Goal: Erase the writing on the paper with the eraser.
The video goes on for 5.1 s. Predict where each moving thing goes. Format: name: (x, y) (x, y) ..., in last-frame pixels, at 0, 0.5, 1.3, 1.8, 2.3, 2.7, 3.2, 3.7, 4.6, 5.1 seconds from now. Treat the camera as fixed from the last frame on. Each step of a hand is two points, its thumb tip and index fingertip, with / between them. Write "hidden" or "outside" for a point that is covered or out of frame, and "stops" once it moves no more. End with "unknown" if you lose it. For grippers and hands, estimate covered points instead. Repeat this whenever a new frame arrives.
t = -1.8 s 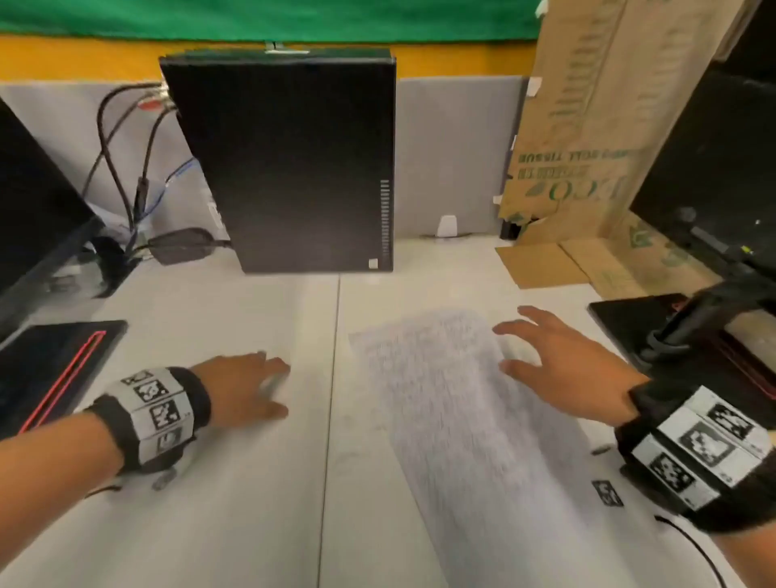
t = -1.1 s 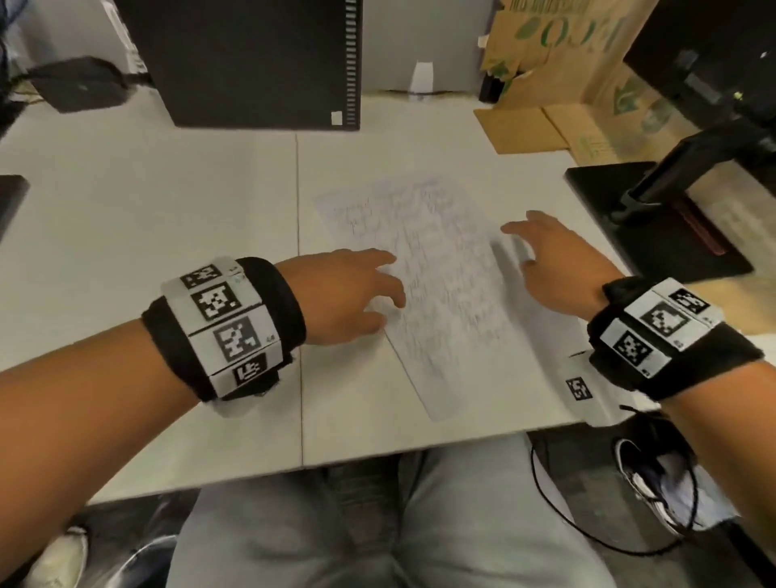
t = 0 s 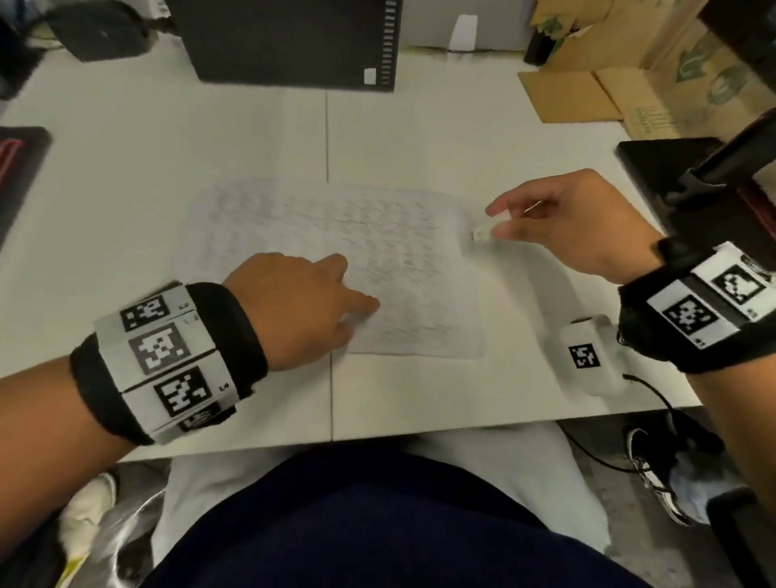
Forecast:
white paper sheet with pencil writing: (330, 264) (325, 265) (328, 266) (326, 265) (327, 263) (326, 264) (324, 262) (319, 263) (318, 255) (315, 253)
small white eraser: (490, 227) (454, 197) (446, 183) (435, 192) (422, 182) (432, 222) (440, 251) (437, 254) (420, 212) (431, 266)
left hand: (361, 319)/(385, 299) (412, 259)/(407, 202) (420, 295)/(410, 205) (418, 294)/(410, 204) (418, 293)/(411, 202) (417, 293)/(410, 203) (415, 292)/(409, 201) (412, 290)/(407, 200) (409, 284)/(401, 197) (405, 286)/(402, 198)
right hand: (493, 228)/(489, 215) (458, 192)/(454, 192) (431, 197)/(430, 186) (430, 203)/(429, 194) (418, 188)/(424, 187) (430, 223)/(431, 228) (434, 258)/(431, 260) (430, 260)/(424, 259) (416, 217)/(419, 221) (425, 270)/(420, 269)

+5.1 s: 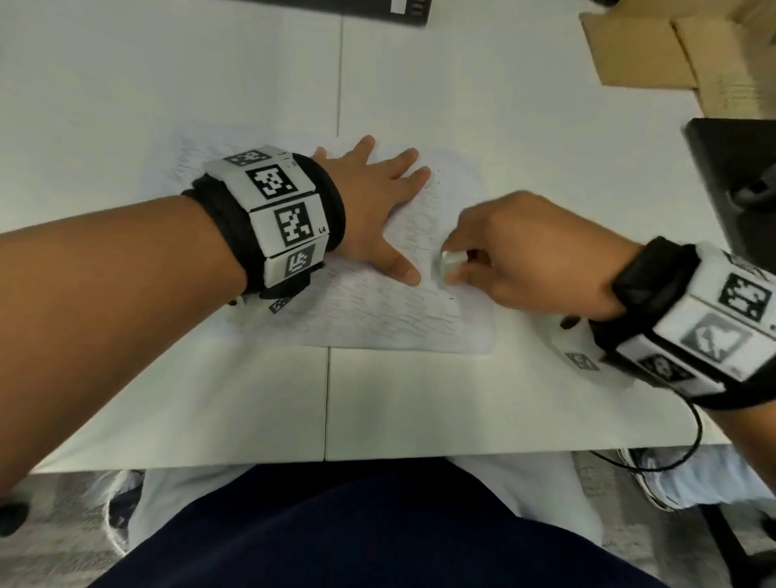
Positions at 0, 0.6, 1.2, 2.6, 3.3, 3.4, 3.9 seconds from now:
white paper sheet with pencil writing: (315, 234) (289, 212) (288, 205) (283, 204) (282, 207) (284, 209) (285, 243)
small white eraser: (452, 262) (435, 251) (435, 252) (429, 193) (430, 215) (435, 261) (457, 202)
left hand: (420, 284)/(424, 171) (417, 290)/(409, 178) (414, 291)/(408, 181) (412, 295)/(408, 182) (411, 297)/(407, 180) (412, 298)/(408, 181) (409, 294)/(409, 216)
right hand: (446, 268)/(438, 263) (425, 257)/(423, 255) (423, 259)/(427, 256) (420, 201)/(430, 202) (425, 220)/(430, 217) (429, 265)/(426, 262) (441, 216)/(436, 214)

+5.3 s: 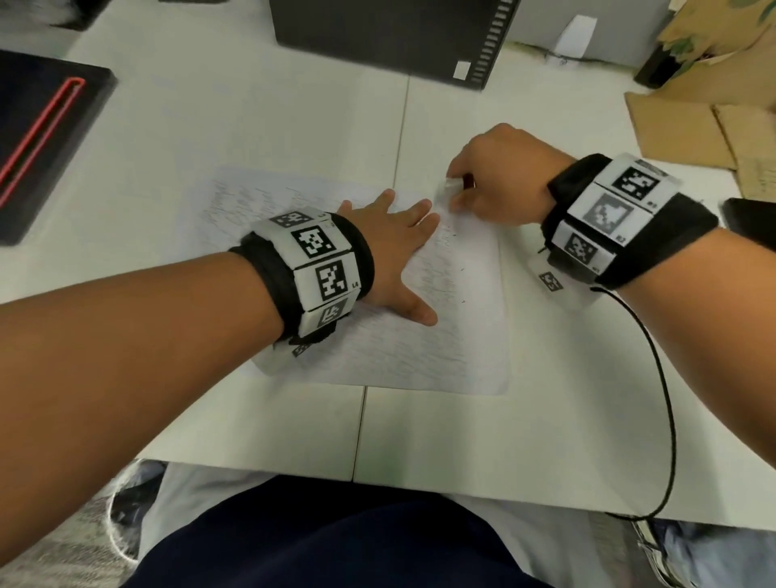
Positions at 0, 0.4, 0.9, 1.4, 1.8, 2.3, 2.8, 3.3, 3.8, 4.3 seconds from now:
small white eraser: (450, 189) (470, 207) (451, 197) (452, 191) (458, 246) (459, 281) (460, 293) (456, 265) (460, 229) (461, 273)
left hand: (438, 321)/(434, 213) (437, 322)/(434, 212) (440, 321)/(436, 210) (441, 321)/(437, 210) (442, 322)/(438, 211) (441, 321)/(438, 211) (440, 321)/(437, 211) (440, 319)/(435, 209) (439, 320)/(435, 212) (439, 341)/(436, 225)
right hand: (458, 195)/(471, 201) (468, 216)/(476, 217) (453, 201)/(472, 213) (451, 204)/(456, 206) (455, 251)/(465, 254) (457, 284)/(458, 289) (459, 296)/(455, 298) (453, 269)/(458, 271) (458, 235)/(465, 245) (457, 275)/(457, 280)

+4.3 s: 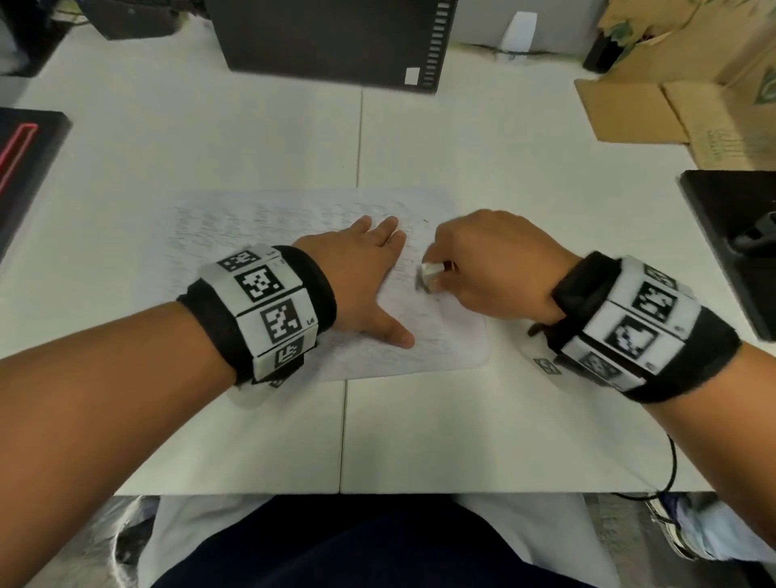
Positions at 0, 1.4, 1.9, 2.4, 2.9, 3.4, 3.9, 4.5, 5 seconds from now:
white paper sheet with pencil writing: (309, 281) (309, 265) (310, 263) (305, 264) (307, 298) stops
small white eraser: (430, 273) (437, 287) (442, 333) (446, 342) (443, 221) (403, 197) (407, 215) (392, 201) (406, 214)
left hand: (415, 342)/(402, 228) (408, 345)/(400, 219) (409, 343)/(402, 218) (410, 342)/(401, 217) (404, 315)/(403, 245) (400, 321)/(390, 218) stops
right hand: (425, 275)/(428, 280) (437, 293)/(440, 291) (443, 330)/(446, 335) (442, 340)/(439, 342) (437, 229)/(437, 230) (403, 210)/(410, 212) (406, 222)/(404, 218) (391, 210)/(399, 209) (401, 228)/(401, 221)

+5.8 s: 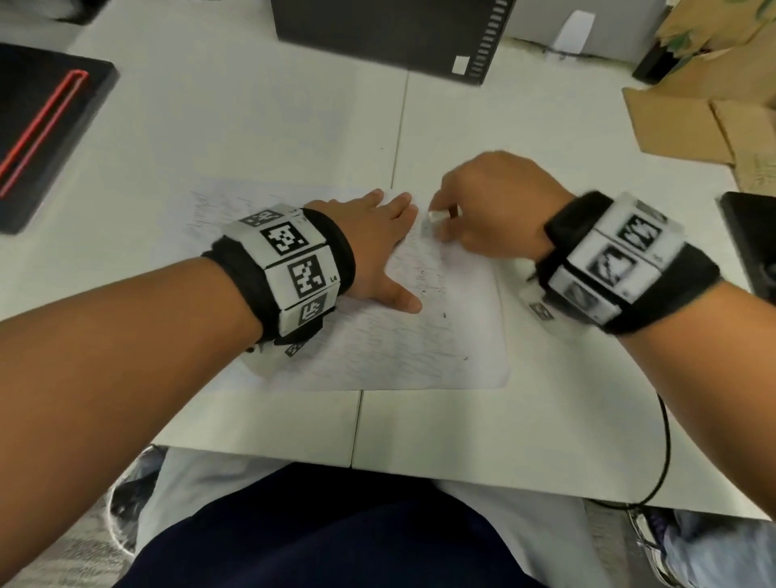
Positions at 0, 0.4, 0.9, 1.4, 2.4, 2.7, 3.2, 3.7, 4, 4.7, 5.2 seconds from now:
white paper sheet with pencil writing: (335, 282) (335, 279) (337, 278) (339, 275) (332, 272) (332, 268) (328, 257) (326, 254) (330, 254) (320, 242) (324, 237)
small white eraser: (438, 219) (435, 206) (442, 224) (446, 275) (446, 236) (450, 272) (442, 240) (437, 225) (447, 280) (445, 234) (438, 265)
left hand: (422, 309)/(414, 205) (424, 307)/(415, 204) (425, 305)/(417, 203) (426, 306)/(419, 203) (425, 298)/(413, 232) (430, 336)/(420, 221) (423, 328)/(421, 214) (423, 328)/(422, 215) (423, 326)/(424, 214) (414, 309)/(414, 196) (420, 323)/(420, 215)
right hand: (441, 225)/(447, 227) (437, 217)/(446, 219) (444, 227)/(449, 232) (444, 274)/(445, 280) (440, 245)/(452, 246) (443, 275)/(435, 274) (437, 248)/(454, 244) (433, 237)/(443, 231) (441, 288)/(438, 287) (438, 245)/(450, 245) (429, 270)/(427, 263)

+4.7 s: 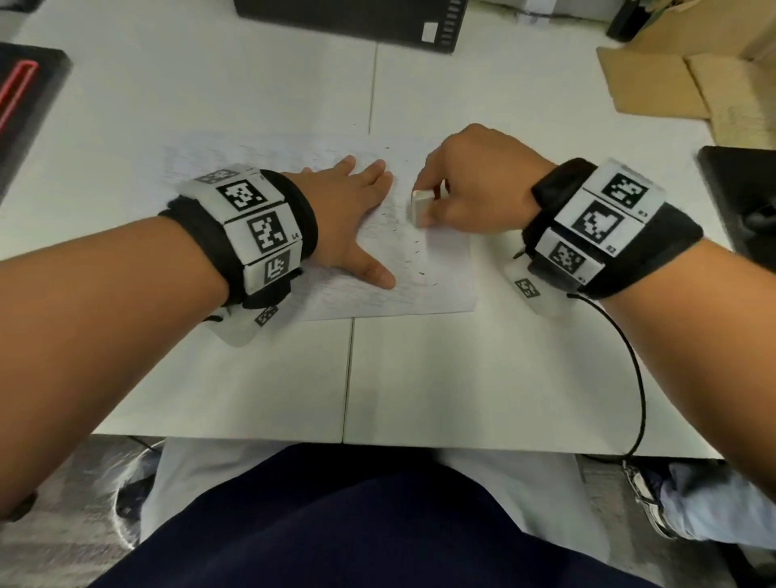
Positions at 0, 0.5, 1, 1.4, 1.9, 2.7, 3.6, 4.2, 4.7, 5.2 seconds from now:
white paper sheet with pencil writing: (296, 224) (299, 219) (296, 217) (298, 216) (301, 221) (301, 252) (313, 251) (317, 253) (313, 253) (310, 252)
small white eraser: (422, 206) (417, 238) (423, 230) (423, 218) (428, 243) (399, 159) (404, 219) (411, 192) (409, 199) (402, 175)
left hand: (395, 284)/(388, 171) (402, 298)/(396, 191) (404, 297)/(394, 185) (405, 298)/(395, 185) (411, 301)/(399, 190) (390, 273)/(384, 166) stops
right hand: (415, 218)/(428, 217) (407, 244)/(406, 238) (418, 241)/(423, 242) (415, 229)/(423, 226) (425, 251)/(419, 256) (395, 174)/(402, 173) (400, 229)/(414, 232) (412, 200)/(418, 200) (405, 207)/(406, 205) (399, 186)/(411, 185)

